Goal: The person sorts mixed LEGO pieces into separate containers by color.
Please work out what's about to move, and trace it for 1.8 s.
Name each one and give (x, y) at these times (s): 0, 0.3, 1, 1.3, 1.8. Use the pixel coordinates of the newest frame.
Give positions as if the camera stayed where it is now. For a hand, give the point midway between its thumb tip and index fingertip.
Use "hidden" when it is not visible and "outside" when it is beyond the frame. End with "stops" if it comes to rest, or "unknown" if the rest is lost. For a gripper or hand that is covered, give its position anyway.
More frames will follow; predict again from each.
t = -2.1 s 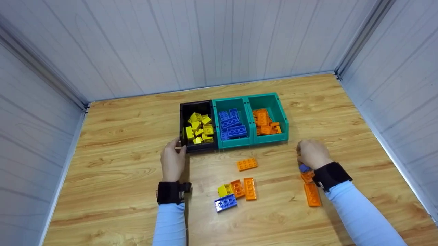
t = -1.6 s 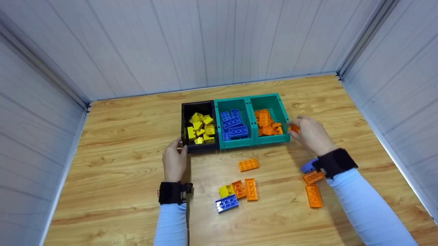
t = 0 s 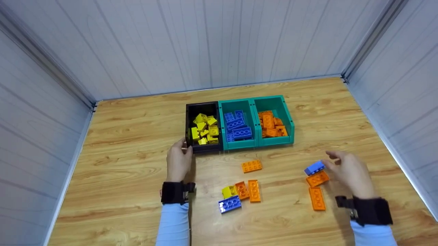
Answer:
blue LEGO brick: (314, 168) (315, 167) (304, 154) (278, 129) (237, 110)
right hand: (321, 154) (315, 162) (301, 151) (276, 127) (233, 109)

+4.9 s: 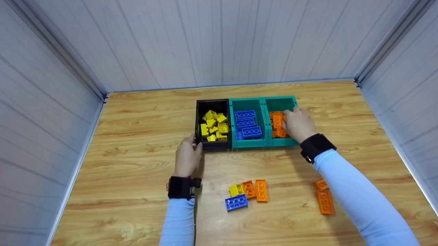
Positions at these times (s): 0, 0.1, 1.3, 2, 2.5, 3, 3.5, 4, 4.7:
flat orange LEGO brick: (261, 191) (261, 191) (261, 190) (265, 191) (284, 162) (288, 121) (283, 117) stops
right hand: (281, 117) (281, 117) (251, 186) (257, 189) (275, 160) (280, 120) (278, 117) (267, 134) (242, 186)

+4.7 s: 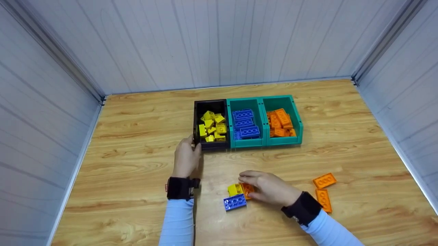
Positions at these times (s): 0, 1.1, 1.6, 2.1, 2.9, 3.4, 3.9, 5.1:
short orange LEGO brick: (248, 190) (254, 187) (279, 134) (276, 127) (274, 128) (274, 128) (274, 128) hidden
yellow LEGO brick: (235, 190) (235, 190) (235, 190) (235, 190) (235, 190) (235, 190) (234, 190) (223, 144)
right hand: (241, 186) (250, 184) (274, 134) (271, 126) (251, 158) (234, 185) (232, 191) (221, 143)

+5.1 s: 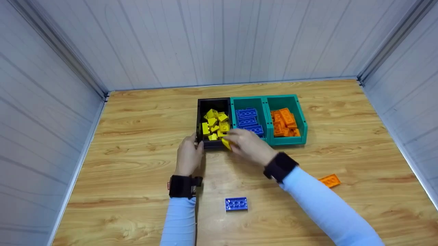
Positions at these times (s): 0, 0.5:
yellow LEGO brick: (227, 143) (216, 127)
right hand: (224, 142) (214, 128)

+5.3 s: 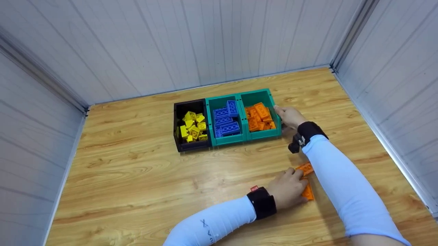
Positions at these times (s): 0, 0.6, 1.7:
flat orange LEGO brick: (308, 191) hidden (255, 104)
left hand: (304, 191) (303, 196) (256, 104)

